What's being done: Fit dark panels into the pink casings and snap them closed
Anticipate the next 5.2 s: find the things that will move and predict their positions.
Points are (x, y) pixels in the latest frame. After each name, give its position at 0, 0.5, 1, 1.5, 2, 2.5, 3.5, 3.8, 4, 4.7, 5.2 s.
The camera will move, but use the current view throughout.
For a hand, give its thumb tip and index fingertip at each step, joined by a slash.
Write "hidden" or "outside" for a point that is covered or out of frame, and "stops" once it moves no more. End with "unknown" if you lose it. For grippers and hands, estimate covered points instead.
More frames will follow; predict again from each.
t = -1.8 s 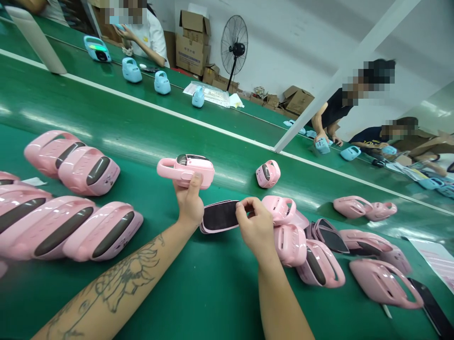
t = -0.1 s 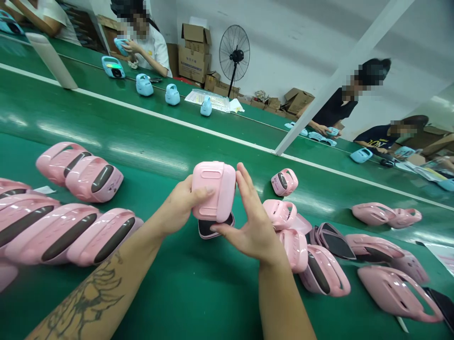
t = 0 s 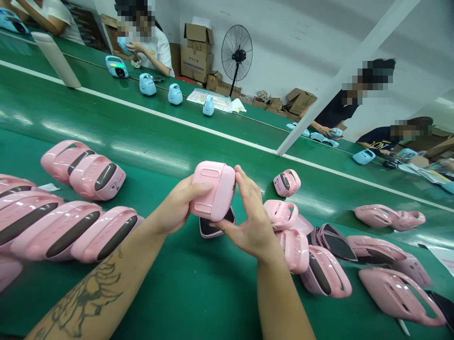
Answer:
pink casing with handle: (212, 191) (213, 192) (214, 195) (215, 195) (217, 197) (217, 197) (208, 200) (209, 202) (209, 200) (197, 187) (219, 186)
curved dark panel with pink outer face: (229, 195) (231, 196) (229, 198) (229, 199) (233, 201) (232, 200) (222, 201) (222, 202) (222, 199) (203, 202) (227, 203)
left hand: (215, 183)/(226, 178) (224, 193)/(225, 176) (229, 200)/(229, 177) (228, 198)/(231, 180) (234, 200)/(232, 180) (234, 201)/(232, 182) (224, 210)/(214, 170) (222, 214)/(216, 172) (222, 212)/(216, 170) (185, 222)/(197, 152) (216, 234)/(206, 156)
right hand: (213, 218)/(237, 171) (215, 220)/(235, 173) (217, 220)/(234, 178) (208, 228)/(234, 177) (210, 230)/(235, 181) (210, 230)/(235, 182) (205, 234)/(222, 196) (203, 238)/(221, 197) (202, 235)/(220, 194) (213, 221)/(231, 192) (249, 200)/(220, 182)

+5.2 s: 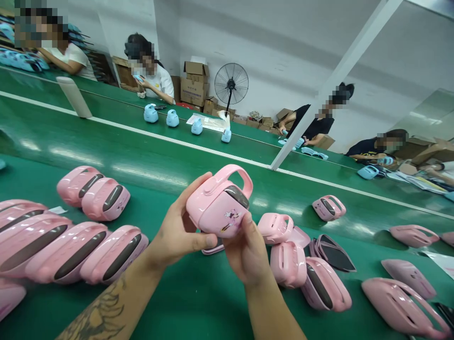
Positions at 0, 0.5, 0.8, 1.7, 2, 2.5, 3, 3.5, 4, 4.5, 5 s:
pink casing with handle: (219, 202) (195, 293) (184, 299) (183, 304) (183, 293) (175, 303) (232, 186) (222, 204) (222, 204) (234, 200) (249, 189)
curved dark panel with pink outer face: (226, 217) (202, 311) (184, 318) (205, 283) (206, 269) (232, 255) (240, 180) hidden hidden hidden hidden
curved dark panel with pink outer face: (213, 248) (213, 248) (213, 248) hidden hidden hidden (217, 236) (218, 236) (220, 230) (271, 223) (249, 231)
left hand: (217, 243)/(207, 177) (199, 322)/(208, 256) (160, 258)/(192, 254) (160, 227)/(200, 235) (187, 221)/(202, 231) (218, 270)/(226, 221) (214, 248)/(213, 222) (211, 252)/(213, 228) (208, 244)/(208, 221) (228, 191)/(222, 192) (251, 178)/(245, 178)
right hand: (244, 213)/(220, 199) (215, 318)/(217, 267) (189, 327)/(210, 264) (271, 266)/(228, 234) (222, 279)/(230, 232) (248, 248)/(237, 238) (237, 174)/(244, 172) (238, 201)/(251, 191) (248, 223)/(241, 228) (291, 217)/(262, 212) (274, 222)/(241, 216)

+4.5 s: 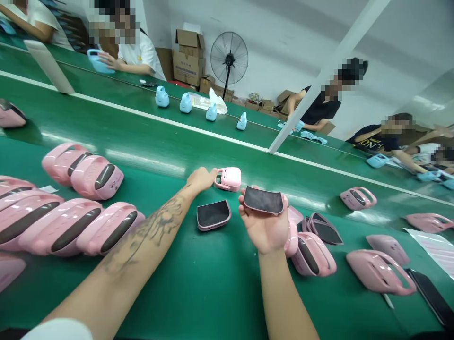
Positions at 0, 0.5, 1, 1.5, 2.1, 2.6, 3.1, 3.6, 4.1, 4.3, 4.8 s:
pink casing with handle: (228, 178) (244, 169) (258, 186) stops
pink casing with handle: (294, 214) (294, 214) (294, 214) (288, 183) (223, 212) (221, 212) (191, 211) (195, 224) stops
curved dark panel with pink outer face: (264, 200) (241, 207) (250, 218) (310, 224) (238, 210) (236, 212) (220, 209) (217, 228) stops
left hand: (222, 172)/(216, 173) (246, 159)/(240, 159) (267, 189)/(271, 171) (279, 193)/(278, 172) (220, 204)/(226, 186) (232, 236)/(220, 180) (210, 222)/(203, 185) (211, 223)/(218, 206) (215, 228)/(222, 211) (213, 229)/(221, 209) (216, 229)/(212, 199)
right hand: (284, 193)/(256, 189) (267, 197)/(234, 193) (259, 210)/(253, 187) (355, 225)/(311, 193) (246, 212)/(240, 192) (238, 212)/(232, 193) (235, 225)/(224, 200) (199, 258)/(219, 205) (199, 258)/(216, 211) (196, 261)/(215, 210) (195, 258)/(213, 212)

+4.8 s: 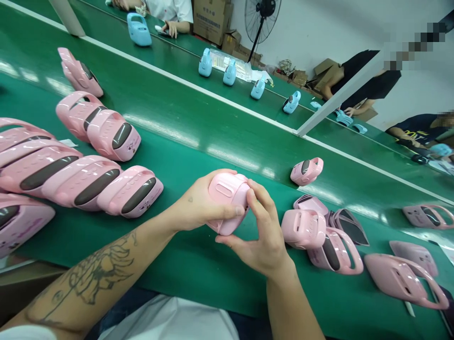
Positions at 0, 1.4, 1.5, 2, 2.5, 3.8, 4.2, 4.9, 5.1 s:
pink casing with handle: (227, 200) (235, 197) (246, 194) (243, 192) (247, 192) (218, 205) (214, 212) (208, 262) (211, 261)
curved dark panel with pink outer face: (238, 208) (241, 212) (247, 210) (236, 210) (240, 212) (215, 223) (209, 229) (214, 283) (217, 281)
left hand: (248, 210)/(237, 175) (237, 246)/(238, 158) (237, 239)/(238, 158) (242, 203)/(242, 167) (239, 210)/(239, 169) (183, 157)/(205, 172) (190, 176)/(200, 190) (211, 284)/(217, 235) (215, 285)/(218, 242)
right hand: (217, 235)/(249, 191) (269, 204)/(230, 186) (275, 204)/(240, 184) (253, 213)/(250, 184) (252, 223)/(257, 187) (286, 215)/(243, 186) (209, 241)/(243, 192) (206, 297)/(217, 234) (208, 289)/(219, 233)

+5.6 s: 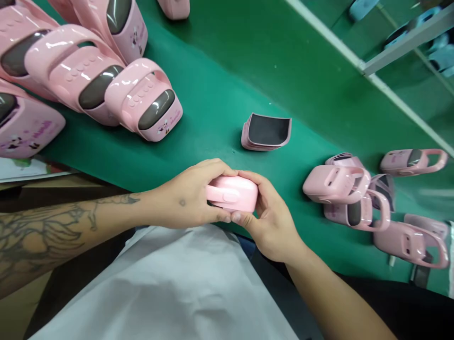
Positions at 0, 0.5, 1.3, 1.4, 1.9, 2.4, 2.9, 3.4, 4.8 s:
pink casing with handle: (233, 195) (249, 193) (278, 175) (276, 176) (241, 194) (231, 187) (228, 177) (240, 170) hidden
curved dark panel with pink outer face: (235, 210) (240, 207) (258, 198) (257, 196) (227, 204) (229, 202) (230, 193) (239, 186) (208, 176)
left hand: (236, 217)/(238, 181) (242, 213)/(243, 178) (248, 213)/(247, 152) (248, 208)/(244, 151) (233, 217)/(235, 159) (231, 218)/(236, 164) (241, 208)/(244, 157) (251, 200)/(255, 157) (208, 112)/(236, 131)
right hand: (228, 212)/(238, 176) (237, 214)/(250, 171) (289, 192)/(278, 159) (282, 193)/(277, 159) (230, 210)/(251, 162) (225, 206)/(238, 170) (230, 197)/(241, 162) (236, 193)/(248, 157) (221, 188)/(265, 148)

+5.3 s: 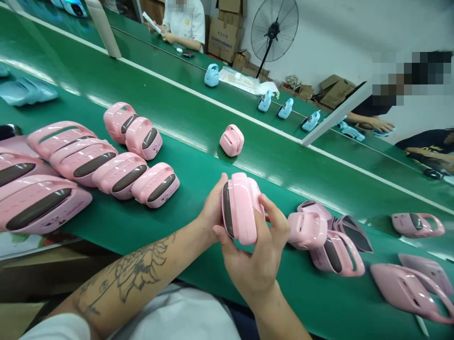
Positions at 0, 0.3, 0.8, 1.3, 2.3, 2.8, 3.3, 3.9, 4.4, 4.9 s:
pink casing with handle: (242, 208) (264, 191) (289, 152) (289, 163) (355, 143) stops
pink casing with handle: (231, 141) (231, 141) (231, 141) (231, 141) (260, 147) (249, 151) (252, 154) (237, 159) (242, 162) (245, 164)
curved dark panel with pink outer face: (224, 212) (241, 196) hidden hidden hidden hidden hidden hidden hidden hidden
curved dark panel with pink outer face: (242, 192) (242, 192) (242, 192) (241, 188) (307, 160) (268, 160) (267, 159) (251, 162) (256, 166) (258, 169)
right hand: (217, 227)/(250, 202) (243, 215)/(258, 198) (284, 148)/(290, 150) (280, 170)/(293, 163) (329, 161)/(305, 151) (283, 152)/(267, 150) (276, 152)/(255, 151) (241, 179)/(257, 147) (233, 185)/(258, 142) (235, 187)/(262, 140)

